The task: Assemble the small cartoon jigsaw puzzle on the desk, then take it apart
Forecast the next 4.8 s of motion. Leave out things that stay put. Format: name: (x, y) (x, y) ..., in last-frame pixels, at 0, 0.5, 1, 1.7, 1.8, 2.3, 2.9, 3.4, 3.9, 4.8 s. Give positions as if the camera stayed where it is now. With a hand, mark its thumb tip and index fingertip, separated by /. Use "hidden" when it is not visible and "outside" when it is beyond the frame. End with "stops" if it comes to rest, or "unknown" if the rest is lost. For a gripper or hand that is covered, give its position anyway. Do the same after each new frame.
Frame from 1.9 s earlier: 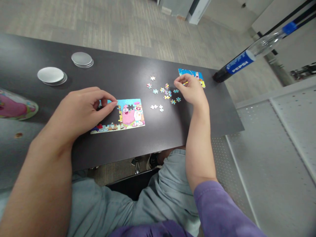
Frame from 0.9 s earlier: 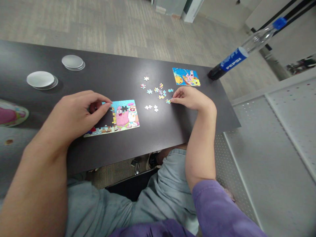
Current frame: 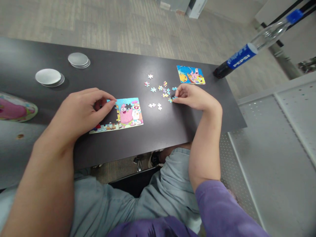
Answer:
turquoise jigsaw piece: (174, 98) (124, 99) (120, 96) (126, 103) (127, 104) stops
yellow jigsaw piece: (165, 95) (165, 95) (165, 95) (165, 95) (165, 95) (165, 95) (165, 95) (165, 95) (164, 96) (154, 97)
left hand: (115, 102)/(115, 105) (128, 108)/(123, 97) (119, 98)/(121, 95) (118, 102)/(118, 97) (121, 105)/(120, 101) (120, 109)/(122, 105) (111, 102)/(114, 103) (112, 101)/(109, 103) (115, 101)/(111, 103) (108, 98)/(111, 102)
right hand: (172, 102)/(177, 97) (113, 101)/(127, 94) (114, 87)/(126, 85) (122, 108)/(129, 103) (123, 109)/(130, 105) (129, 108)/(130, 105) (175, 78)/(172, 75) (166, 96)/(171, 93) (162, 100)/(166, 97) (154, 98)/(156, 93)

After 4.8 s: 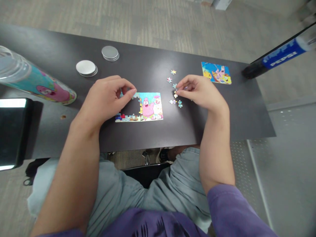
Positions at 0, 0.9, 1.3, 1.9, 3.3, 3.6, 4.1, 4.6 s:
pale blue and yellow jigsaw piece: (182, 84) (182, 84) (183, 87) (179, 89) (138, 103) (139, 103) hidden hidden
left hand: (134, 91)/(135, 94) (131, 89)/(132, 93) (129, 90)/(132, 92) (130, 91)/(133, 93) (137, 107)/(138, 105) (136, 104)/(137, 104) (131, 96)/(132, 98) (132, 96)/(133, 98)
right hand: (175, 95)/(178, 89) (185, 84)/(185, 81) (180, 92)/(183, 89) (177, 93)/(181, 88) (142, 105)/(143, 101) (142, 105)/(143, 102) (197, 69)/(203, 70) (185, 87)/(189, 83)

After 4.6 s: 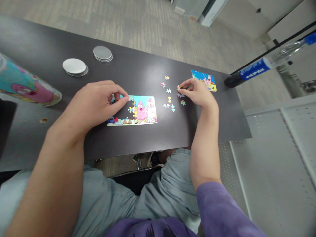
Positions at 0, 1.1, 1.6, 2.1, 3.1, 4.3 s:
brown and yellow jigsaw piece: (179, 88) (129, 110) (132, 110) (132, 110) hidden hidden
yellow and blue jigsaw piece: (166, 77) (166, 77) (166, 77) (166, 77) (167, 77) (124, 110)
left hand: (125, 99)/(127, 101) (121, 97)/(126, 98) (122, 97)/(126, 98) (123, 98)/(126, 98) (126, 98)/(126, 99) (119, 94)/(121, 96)
right hand: (177, 92)/(180, 88) (128, 119)/(133, 115) (129, 119)/(133, 114) (127, 118)/(134, 111) (169, 84)/(166, 77) (124, 111)/(126, 109)

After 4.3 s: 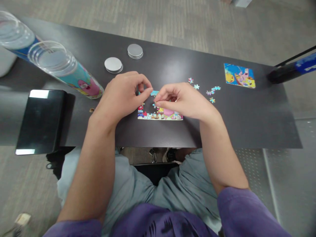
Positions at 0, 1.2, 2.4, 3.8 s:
yellow jigsaw piece: hidden hidden (195, 96) (155, 102)
left hand: (148, 89)/(149, 92) (150, 91)/(150, 92) (157, 94)/(153, 96) (148, 91)/(149, 92)
right hand: (153, 106)/(155, 104) (153, 112)/(156, 104) (191, 103)/(198, 95) (155, 105)/(154, 103)

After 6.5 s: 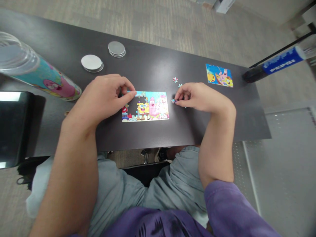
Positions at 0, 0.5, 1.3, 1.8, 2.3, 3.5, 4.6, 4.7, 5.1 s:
lavender and blue jigsaw piece: (174, 101) (164, 93) (144, 96) (145, 100) (144, 100) hidden hidden hidden hidden
purple jigsaw piece: (192, 92) (192, 92) (192, 92) (192, 92) (192, 92) (192, 92) (158, 89) (143, 93) (136, 99)
left hand: (134, 92)/(133, 95) (133, 92)/(135, 94) (138, 104)/(138, 97) (139, 104)/(138, 98) (139, 104)/(138, 97) (135, 95)/(136, 96) (135, 95)/(136, 96) (134, 94)/(136, 95) (132, 94)/(134, 94)
right hand: (171, 107)/(178, 102) (160, 97)/(160, 95) (144, 98)/(142, 100) (147, 99)/(142, 99) (145, 101)/(144, 101) (195, 73)/(194, 73) (160, 90)/(160, 90) (142, 96)/(142, 95) (138, 99)/(137, 99)

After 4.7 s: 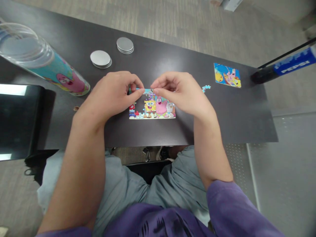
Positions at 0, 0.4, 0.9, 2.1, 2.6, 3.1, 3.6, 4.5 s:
purple jigsaw piece: (152, 91) (144, 96) (146, 95) hidden hidden hidden hidden hidden
pink and blue jigsaw piece: (182, 79) (182, 79) (182, 79) (178, 83) (178, 88) (181, 84) (182, 88) (182, 88)
left hand: (141, 92)/(143, 93) (140, 91)/(141, 92) (141, 95)/(144, 92) (141, 90)/(140, 91) (138, 85)/(137, 87) (139, 85)/(137, 87) (136, 87)/(136, 88) (135, 83)/(134, 83)
right hand: (150, 94)/(150, 93) (145, 97)/(145, 97) (142, 101)/(144, 95) (180, 85)/(181, 85) (172, 93)/(179, 89) (177, 92)/(182, 85) (204, 85)/(203, 80) (200, 103)/(206, 98)

